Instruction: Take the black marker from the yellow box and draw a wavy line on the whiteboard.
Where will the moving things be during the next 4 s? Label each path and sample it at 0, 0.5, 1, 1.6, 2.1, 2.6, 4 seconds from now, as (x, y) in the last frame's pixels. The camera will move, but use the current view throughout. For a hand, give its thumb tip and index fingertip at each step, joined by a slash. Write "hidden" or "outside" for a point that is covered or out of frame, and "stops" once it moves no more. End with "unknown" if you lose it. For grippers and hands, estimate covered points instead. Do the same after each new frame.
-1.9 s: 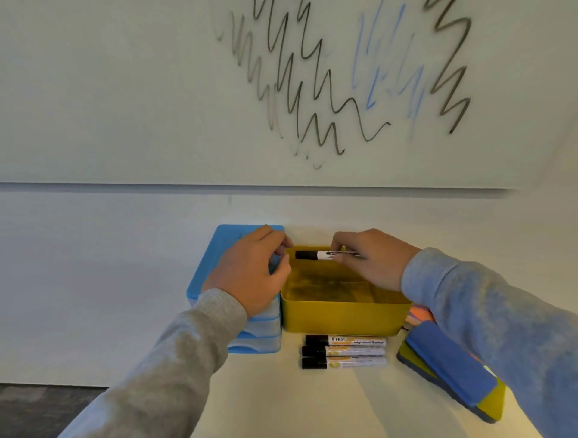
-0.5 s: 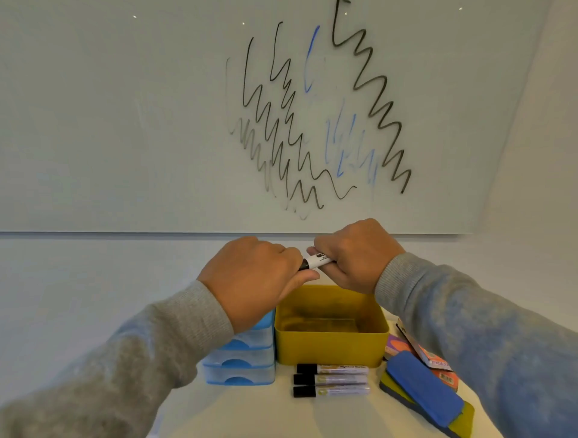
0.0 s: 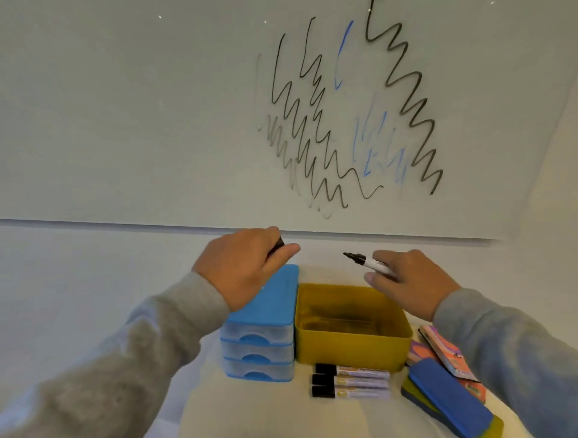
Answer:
black-capped white marker: (374, 265) (341, 259) (311, 108) (257, 74) (257, 123) (276, 163) (330, 223)
black marker cap: (277, 245) (266, 241) (227, 115) (223, 144) (223, 146) (224, 151) (249, 197)
left hand: (298, 248)/(269, 260) (277, 238)/(259, 255) (234, 111)/(229, 88) (228, 143)/(210, 107) (228, 146)/(211, 109) (229, 152)/(211, 115) (254, 198)/(237, 161)
right hand: (363, 273)/(378, 281) (342, 264)/(335, 252) (290, 110)/(298, 115) (245, 78)/(238, 72) (242, 124)/(237, 123) (262, 163)/(254, 158) (325, 233)/(319, 226)

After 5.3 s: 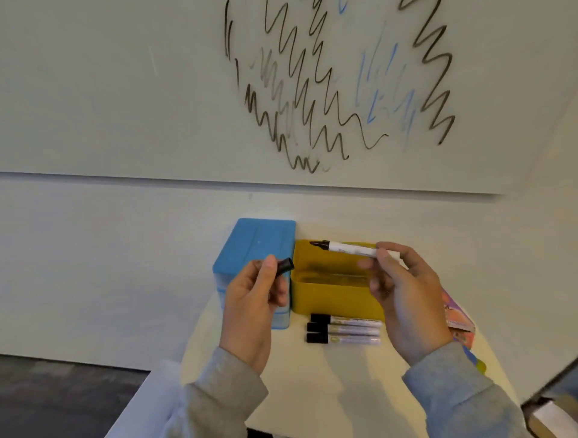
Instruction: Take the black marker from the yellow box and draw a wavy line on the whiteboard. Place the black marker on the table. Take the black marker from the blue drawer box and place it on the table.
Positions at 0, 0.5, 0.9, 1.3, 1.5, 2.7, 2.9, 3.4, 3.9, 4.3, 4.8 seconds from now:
black-capped white marker: (356, 250) (362, 248) (351, 272) (343, 275) (342, 278) (328, 329) (328, 353) (326, 340) (328, 344) (326, 348) (325, 357)
black marker cap: (284, 266) (289, 257) (300, 258) (313, 272) (311, 278) (307, 325) (312, 353) (311, 339) (310, 343) (307, 347) (306, 354)
left hand: (271, 257)/(283, 268) (278, 260)/(286, 255) (286, 260)/(300, 255) (303, 268)/(310, 267) (303, 262)/(304, 294) (302, 304)/(300, 332) (308, 337)/(304, 341) (305, 339)/(303, 335) (301, 343)/(299, 340) (280, 334)/(282, 335) (241, 288)/(250, 289)
right hand: (379, 251)/(373, 244) (385, 258)/(367, 251) (376, 277)/(357, 277) (377, 263)/(361, 277) (357, 274)/(344, 274) (331, 334)/(327, 332) (339, 356)/(332, 352) (343, 348)/(339, 341) (340, 349)/(339, 339) (337, 343)/(335, 333) (292, 292)/(284, 263)

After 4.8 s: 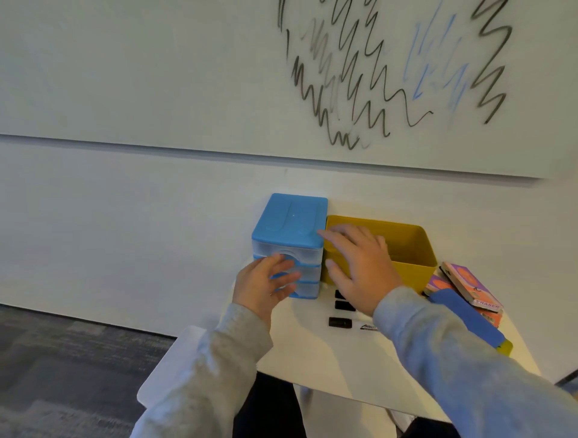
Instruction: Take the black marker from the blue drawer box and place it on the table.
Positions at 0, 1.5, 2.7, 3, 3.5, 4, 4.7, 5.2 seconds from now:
black-capped white marker: hidden (257, 270) (270, 255) (273, 252) (249, 248) (243, 237) (363, 271) (369, 267)
black-capped white marker: hidden (282, 276) (282, 276) (282, 276) (279, 286) (272, 264) (364, 324) (361, 324)
clear plastic drawer: (287, 254) (272, 289) (280, 293) stops
left hand: (280, 255)/(287, 257) (252, 296)/(270, 306) (262, 260)/(262, 251) (268, 261)/(260, 246) (246, 247)/(240, 243) (237, 233)/(233, 235) (358, 275)/(367, 266) (359, 270)/(374, 258)
right hand: (329, 260)/(321, 234) (334, 249)/(300, 219) (319, 244)/(300, 221) (315, 242)/(304, 224) (285, 271)/(265, 271) (270, 262)/(264, 259) (374, 328)/(369, 321) (381, 322)/(376, 320)

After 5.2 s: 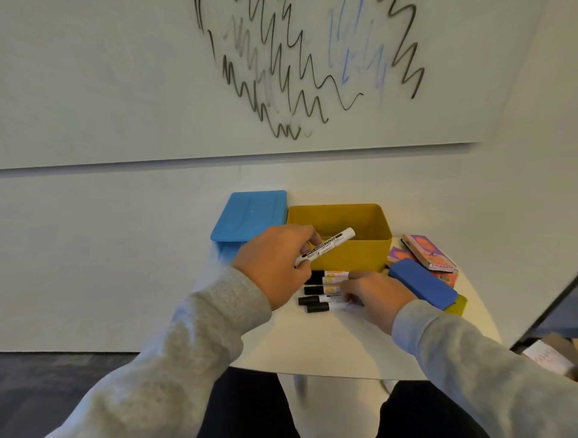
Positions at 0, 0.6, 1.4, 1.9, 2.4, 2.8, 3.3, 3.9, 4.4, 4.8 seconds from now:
black-capped white marker: (321, 249) (361, 317) (353, 309) (357, 307) (309, 305) stops
black-capped white marker: (264, 277) (264, 277) (264, 277) (264, 277) (264, 277) (264, 277) (266, 281) (240, 274) (265, 232) (329, 327)
clear plastic drawer: (217, 266) (217, 266) (217, 266) (217, 266) (217, 266) (217, 266) (217, 266) (217, 266) (197, 260) (226, 259)
left hand: (311, 254)/(323, 240) (324, 326)/(345, 308) (315, 336)/(337, 307) (320, 336)/(340, 308) (287, 240)/(291, 221) (236, 325)/(238, 242) (232, 313)/(227, 234) (233, 306)/(225, 233) (233, 286)/(228, 229) (239, 283)/(234, 231)
right hand: (348, 300)/(343, 299) (397, 296)/(379, 289) (386, 304)/(367, 297) (386, 301)/(368, 293) (328, 248)/(319, 245) (248, 267)/(242, 268) (261, 271)/(241, 264) (251, 257)/(235, 262) (266, 240)/(266, 236) (329, 327)/(317, 319)

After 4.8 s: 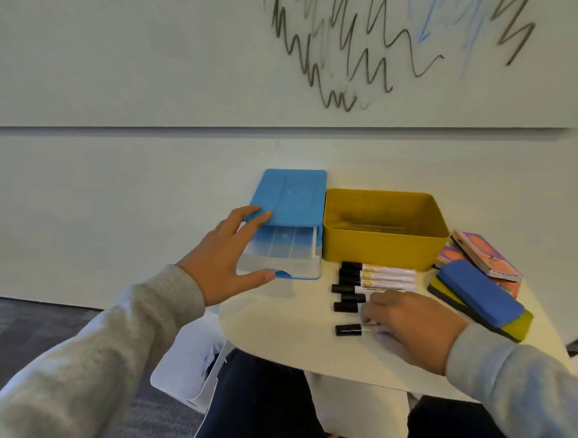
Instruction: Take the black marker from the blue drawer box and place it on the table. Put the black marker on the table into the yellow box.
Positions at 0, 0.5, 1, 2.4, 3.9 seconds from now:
black-capped white marker: (369, 329) (363, 313) (357, 320) (357, 320) (376, 335)
clear plastic drawer: (281, 256) (278, 256) (277, 256) (283, 235) (288, 233)
left hand: (276, 273)/(271, 213) (274, 269)/(260, 209) (271, 274)/(260, 209) (257, 224)/(256, 206) (361, 304)/(367, 291)
right hand: (368, 328)/(355, 318) (364, 314)/(363, 311) (346, 295)/(346, 285) (303, 232)/(310, 204) (390, 327)/(380, 325)

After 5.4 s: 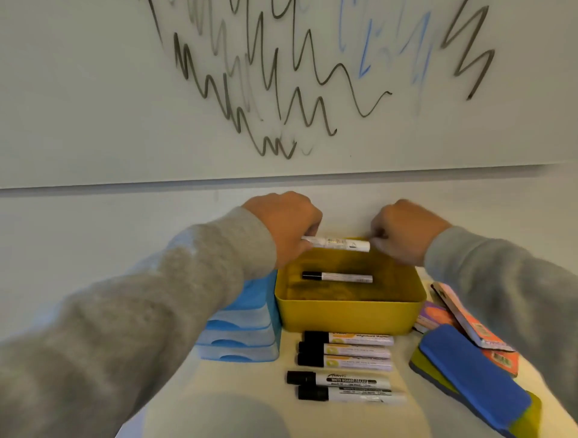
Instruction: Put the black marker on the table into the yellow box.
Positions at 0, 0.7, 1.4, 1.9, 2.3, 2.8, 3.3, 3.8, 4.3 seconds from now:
black-capped white marker: (339, 380) (339, 380) (339, 380) (346, 385) (321, 322) (310, 247) (340, 274) (342, 293) (343, 294)
black-capped white marker: (325, 243) (337, 278) stops
black-capped white marker: (350, 395) (350, 395) (346, 412) (398, 317) (345, 276) (334, 288) (340, 288) hidden hidden
left hand: (313, 238)/(310, 233) (319, 269)/(323, 256) (329, 347)/(327, 343) (331, 387)/(330, 364) (305, 319)/(302, 314) (301, 243)/(297, 239) (329, 269)/(324, 264) (327, 290)/(330, 279) (345, 264)/(339, 262)
right hand: (372, 238)/(378, 245) (383, 256)/(385, 269) (357, 415)/(362, 405) (419, 315)/(419, 313) (356, 280)/(358, 275) (348, 281)/(354, 267) (386, 261)/(389, 263) (384, 269)/(381, 268) (382, 259)/(383, 258)

